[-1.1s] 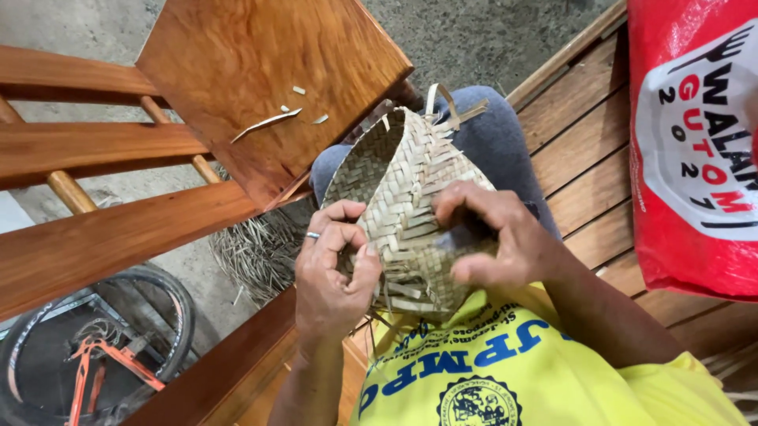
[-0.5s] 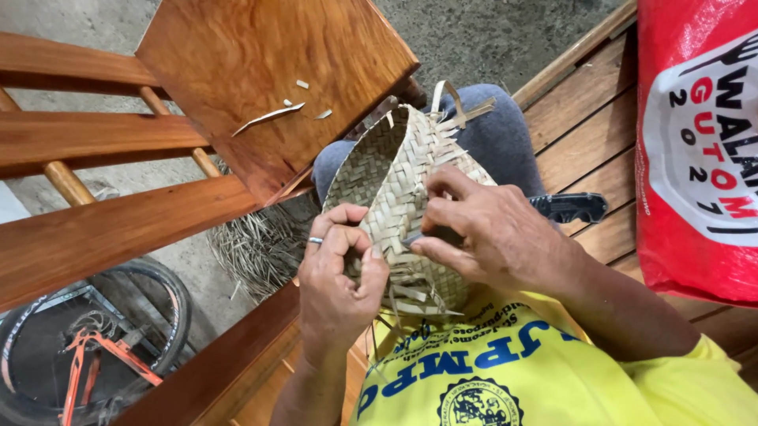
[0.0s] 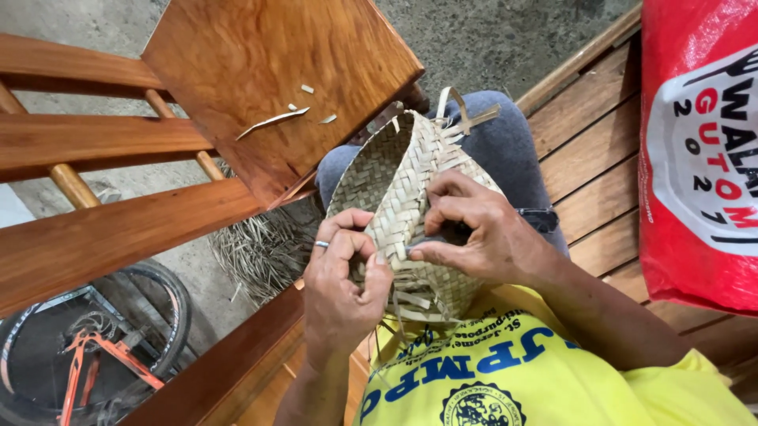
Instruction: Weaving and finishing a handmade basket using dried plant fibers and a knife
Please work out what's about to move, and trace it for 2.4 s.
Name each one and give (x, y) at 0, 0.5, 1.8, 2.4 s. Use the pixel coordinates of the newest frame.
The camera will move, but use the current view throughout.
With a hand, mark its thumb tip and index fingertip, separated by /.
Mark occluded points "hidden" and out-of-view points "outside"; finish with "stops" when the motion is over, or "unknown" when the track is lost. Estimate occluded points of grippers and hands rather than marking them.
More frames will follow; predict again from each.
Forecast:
black-handled knife: (476, 234) (470, 237) (509, 251) (493, 251)
left hand: (380, 263)/(374, 258) (385, 261)/(377, 260) (400, 269)/(386, 256) (401, 259)/(393, 247)
right hand: (416, 259)/(433, 236) (417, 261)/(435, 239) (463, 270)/(460, 240) (425, 248)/(431, 232)

